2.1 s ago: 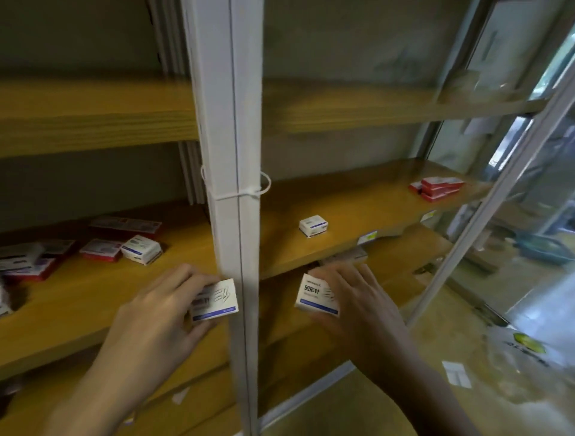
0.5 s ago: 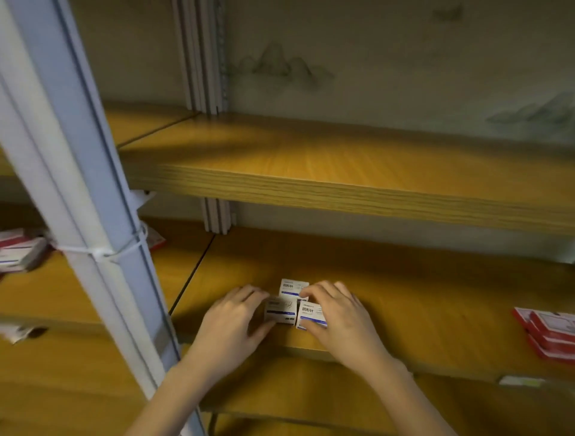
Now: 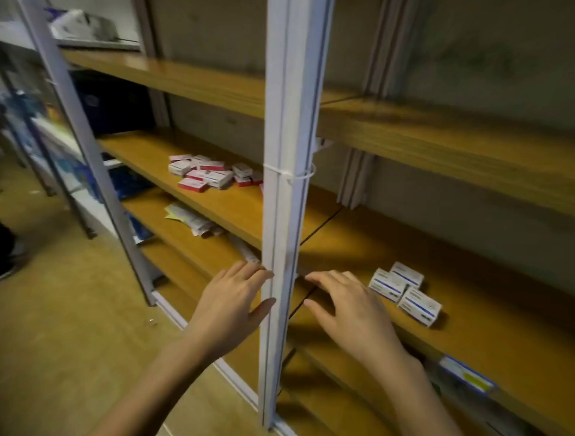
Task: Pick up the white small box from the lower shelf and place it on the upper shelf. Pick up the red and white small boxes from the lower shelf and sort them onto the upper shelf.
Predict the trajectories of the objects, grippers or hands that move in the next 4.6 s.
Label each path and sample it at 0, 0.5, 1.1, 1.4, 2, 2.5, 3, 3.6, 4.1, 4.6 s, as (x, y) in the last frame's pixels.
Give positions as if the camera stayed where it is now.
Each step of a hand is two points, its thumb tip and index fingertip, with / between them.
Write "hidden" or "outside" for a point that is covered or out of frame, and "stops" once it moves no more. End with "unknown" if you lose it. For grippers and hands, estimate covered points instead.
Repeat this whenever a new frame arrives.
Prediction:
red and white box: (192, 184) (192, 184) (192, 184) (192, 184) (192, 180) (196, 174) (218, 228) (347, 314) (391, 255) (418, 258)
white box with blue stripe: (218, 179) (218, 179) (218, 179) (218, 179) (220, 181) (214, 182) (228, 266) (404, 435) (438, 296) (424, 290)
left hand: (280, 296)/(280, 268) (164, 248)/(166, 226) (142, 196)/(150, 183) (165, 179)/(172, 169) (188, 181)/(198, 170) (185, 180)/(198, 169) (203, 236)/(225, 218) (320, 325)/(346, 297) (373, 268)/(387, 245) (393, 278)/(403, 253)
right hand: (300, 296)/(298, 267) (176, 248)/(179, 225) (164, 190)/(174, 176) (196, 176)/(208, 160) (212, 181)/(226, 169) (203, 182)/(223, 167) (214, 262)/(240, 247) (368, 418)/(427, 408) (423, 296)/(446, 273) (443, 304)/(460, 272)

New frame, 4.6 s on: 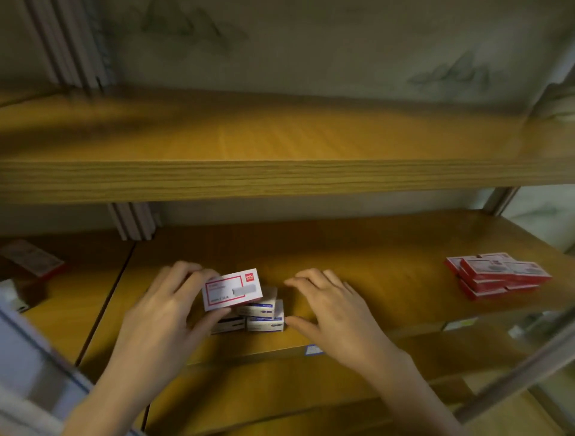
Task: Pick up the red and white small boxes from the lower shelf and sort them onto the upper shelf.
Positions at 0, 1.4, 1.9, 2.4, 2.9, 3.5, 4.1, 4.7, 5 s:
red and white box: (232, 289) (488, 263) stops
left hand: (222, 321)/(217, 284) (477, 294)/(447, 275) outside unknown
right hand: (279, 311)/(277, 268) (537, 302)/(505, 275) outside unknown

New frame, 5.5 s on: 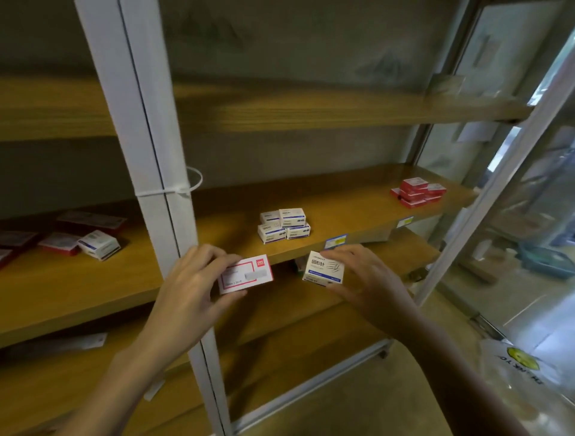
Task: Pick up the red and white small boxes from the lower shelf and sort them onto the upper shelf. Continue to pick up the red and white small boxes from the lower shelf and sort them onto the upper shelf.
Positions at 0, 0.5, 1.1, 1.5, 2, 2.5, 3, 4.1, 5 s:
red and white box: (245, 274) (286, 210) (341, 197) (417, 176) stops
white box with blue stripe: (324, 270) (331, 218) (325, 221) stops
red and white box: outside outside outside outside outside outside outside outside (14, 255)
left hand: (246, 296)/(243, 259) (287, 222)/(280, 197) (344, 208)/(334, 190) (421, 184)/(409, 167) (421, 183)/(407, 172) (390, 215)/(377, 204) (287, 365)/(261, 352) outside outside
right hand: (328, 285)/(323, 249) (335, 222)/(327, 204) (379, 213)/(367, 204) (444, 203)/(431, 196) (457, 197)/(445, 190) (417, 211)/(403, 206) (319, 317)/(294, 309) outside outside/(21, 229)

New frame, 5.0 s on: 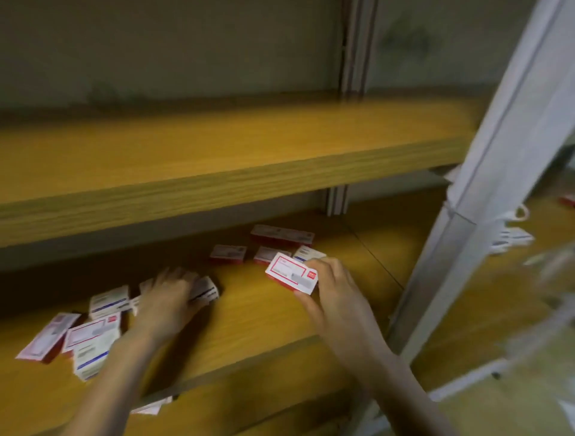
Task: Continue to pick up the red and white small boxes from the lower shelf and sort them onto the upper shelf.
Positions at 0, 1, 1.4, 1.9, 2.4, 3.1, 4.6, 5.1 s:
red and white box: (292, 273) outside outside outside outside outside hidden hidden
white box with blue stripe: (203, 290) outside outside (519, 221) stops
left hand: (209, 292)/(201, 270) outside outside/(571, 205) (535, 223)/(515, 203) (518, 209)/(495, 194) outside/(545, 213) outside outside
right hand: (292, 285)/(302, 249) outside outside outside outside outside outside (262, 390)/(218, 365)

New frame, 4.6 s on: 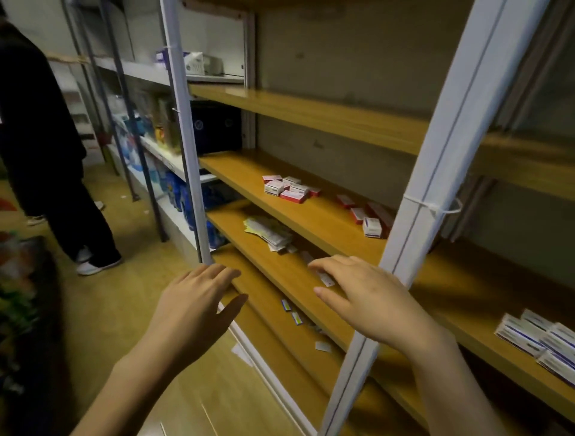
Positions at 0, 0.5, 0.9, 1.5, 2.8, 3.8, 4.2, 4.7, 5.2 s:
red and white box: (293, 195) (293, 195) (289, 192) (298, 200) (523, 425) outside outside hidden outside
white box with blue stripe: (275, 187) (275, 187) (275, 187) (275, 187) (438, 331) outside outside stops
left hand: (249, 299)/(244, 274) (248, 206)/(249, 194) (257, 182)/(262, 175) (274, 186)/(282, 176) (419, 346)/(451, 319) outside outside outside outside
right hand: (308, 279)/(299, 251) (278, 195)/(278, 183) (285, 193)/(292, 181) (290, 196)/(305, 188) (476, 414)/(550, 413) outside outside unknown

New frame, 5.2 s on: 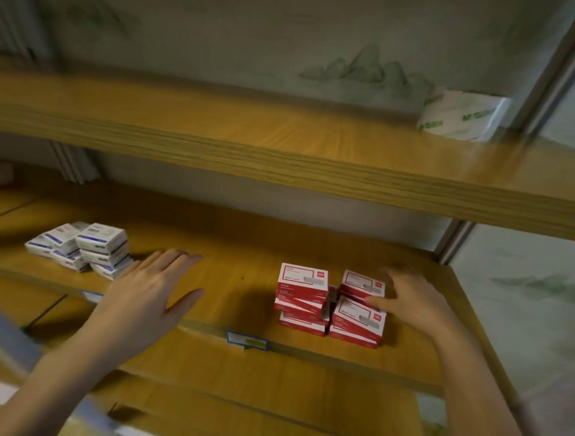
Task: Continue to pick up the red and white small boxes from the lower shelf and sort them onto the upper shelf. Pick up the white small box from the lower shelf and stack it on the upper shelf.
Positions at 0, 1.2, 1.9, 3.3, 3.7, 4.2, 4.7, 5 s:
left hand: (208, 291)/(201, 261) outside outside outside outside outside outside outside
right hand: (362, 296)/(372, 267) outside outside outside outside outside outside outside

